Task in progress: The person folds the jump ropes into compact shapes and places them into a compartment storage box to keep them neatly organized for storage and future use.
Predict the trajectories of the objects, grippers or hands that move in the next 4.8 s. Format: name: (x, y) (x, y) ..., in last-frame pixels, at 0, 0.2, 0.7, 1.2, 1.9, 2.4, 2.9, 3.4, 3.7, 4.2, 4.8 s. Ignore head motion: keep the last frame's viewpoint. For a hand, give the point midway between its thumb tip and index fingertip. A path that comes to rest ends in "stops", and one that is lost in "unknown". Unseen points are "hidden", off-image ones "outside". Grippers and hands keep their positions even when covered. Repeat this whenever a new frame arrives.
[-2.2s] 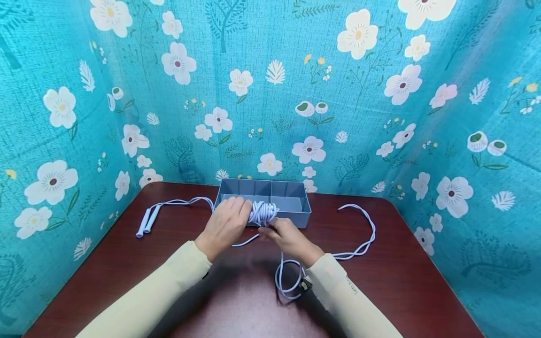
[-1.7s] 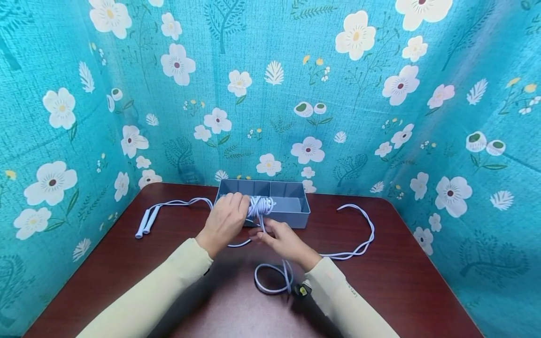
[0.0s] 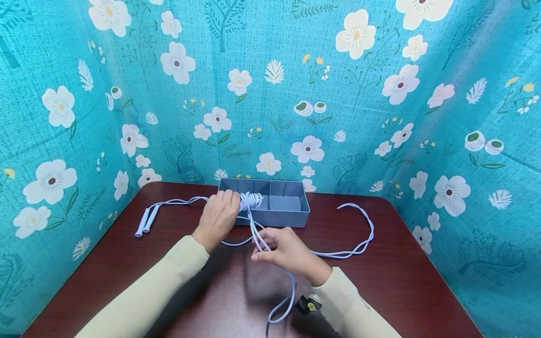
lavender jump rope wound around its handles: (249, 201) (249, 201) (254, 203) (260, 209) (272, 224) (274, 228) (271, 220) (269, 213) (263, 206) (258, 200) (258, 205)
left hand: (239, 200) (240, 202) (242, 200) (248, 205) (260, 217) (263, 221) (260, 213) (256, 206) (252, 201) (246, 198) (245, 202)
right hand: (257, 253) (260, 249) (275, 233) (284, 216) (288, 200) (290, 198) (287, 201) (281, 211) (273, 223) (262, 239) (270, 235)

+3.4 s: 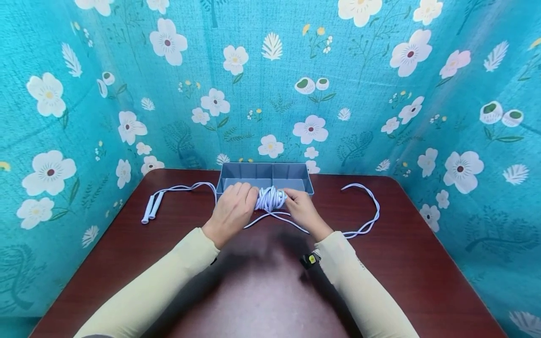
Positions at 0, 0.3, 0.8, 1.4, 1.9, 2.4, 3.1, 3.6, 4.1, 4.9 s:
lavender jump rope wound around its handles: (270, 199) (264, 193) (259, 187) (259, 192) (262, 205) (268, 221) (266, 222) (271, 217) (270, 209) (256, 187)
left hand: (257, 192) (252, 188) (247, 185) (245, 189) (253, 203) (258, 210) (259, 211) (263, 208) (259, 203) (242, 186)
right hand: (283, 197) (275, 209) (264, 225) (271, 221) (277, 214) (273, 214) (269, 205) (265, 212) unknown

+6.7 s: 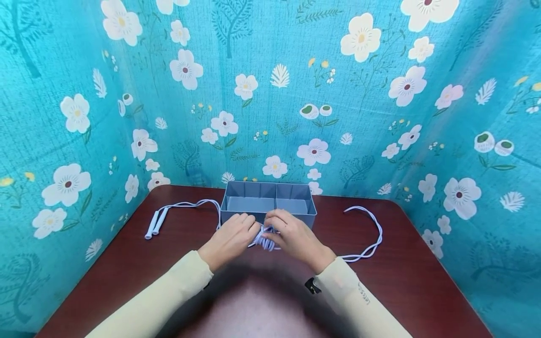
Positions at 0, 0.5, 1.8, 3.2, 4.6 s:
lavender jump rope wound around its handles: (266, 239) (263, 245) (264, 242) (293, 206) (287, 187)
left hand: (259, 231) (257, 240) (262, 236) (227, 204) (229, 205)
right hand: (269, 234) (269, 241) (273, 242) (300, 205) (297, 176)

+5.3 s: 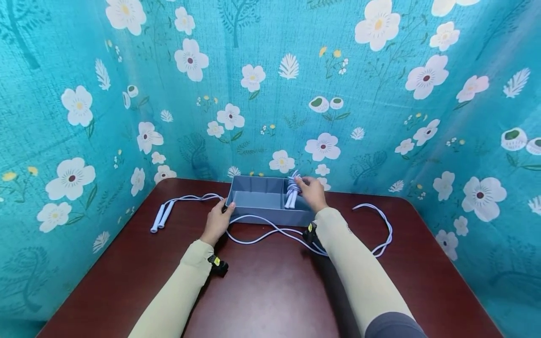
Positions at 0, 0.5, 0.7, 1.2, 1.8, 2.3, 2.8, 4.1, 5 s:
lavender jump rope wound around its handles: (293, 189) (292, 194) (291, 195) (290, 197) (289, 199) (288, 198) (288, 198) (293, 195) (293, 195)
long loose lavender jump rope: (161, 216) (161, 216) (161, 216) (161, 216) (161, 216) (161, 216) (161, 216) (161, 216) (173, 206)
left hand: (235, 201) (235, 202) (235, 201) (234, 200) (235, 200) (235, 200) (235, 199) (220, 200) (175, 210)
right hand: (303, 178) (299, 185) (298, 187) (296, 190) (298, 191) (298, 190) (299, 188) (297, 191) (298, 206)

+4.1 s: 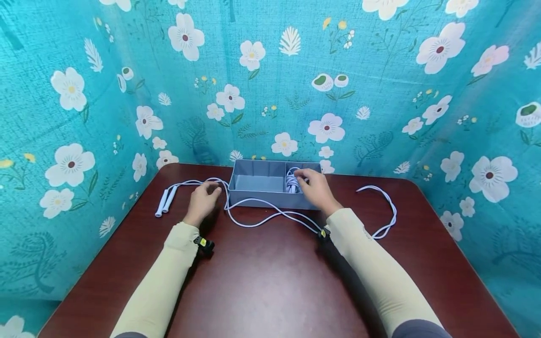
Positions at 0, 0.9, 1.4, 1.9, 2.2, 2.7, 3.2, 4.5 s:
long loose lavender jump rope: (166, 201) (176, 193) (177, 192) (191, 177) (204, 174) (248, 200) (257, 216) (249, 212)
left hand: (221, 186) (178, 197) (179, 191) (190, 174) (204, 168) (249, 199) (262, 219) (252, 223)
right hand: (300, 176) (301, 192) (301, 191) (299, 189) (292, 186) (276, 189) (274, 203) (276, 205)

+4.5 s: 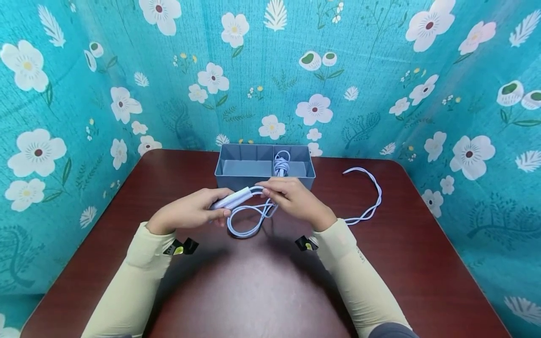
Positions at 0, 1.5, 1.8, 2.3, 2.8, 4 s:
long loose lavender jump rope: (235, 199) (227, 178) (228, 173) (222, 161) (250, 176) (257, 186)
left hand: (240, 210) (233, 194) (236, 186) (233, 171) (251, 184) (253, 187)
right hand: (264, 191) (285, 172) (279, 180) (274, 182) (266, 205) (255, 213)

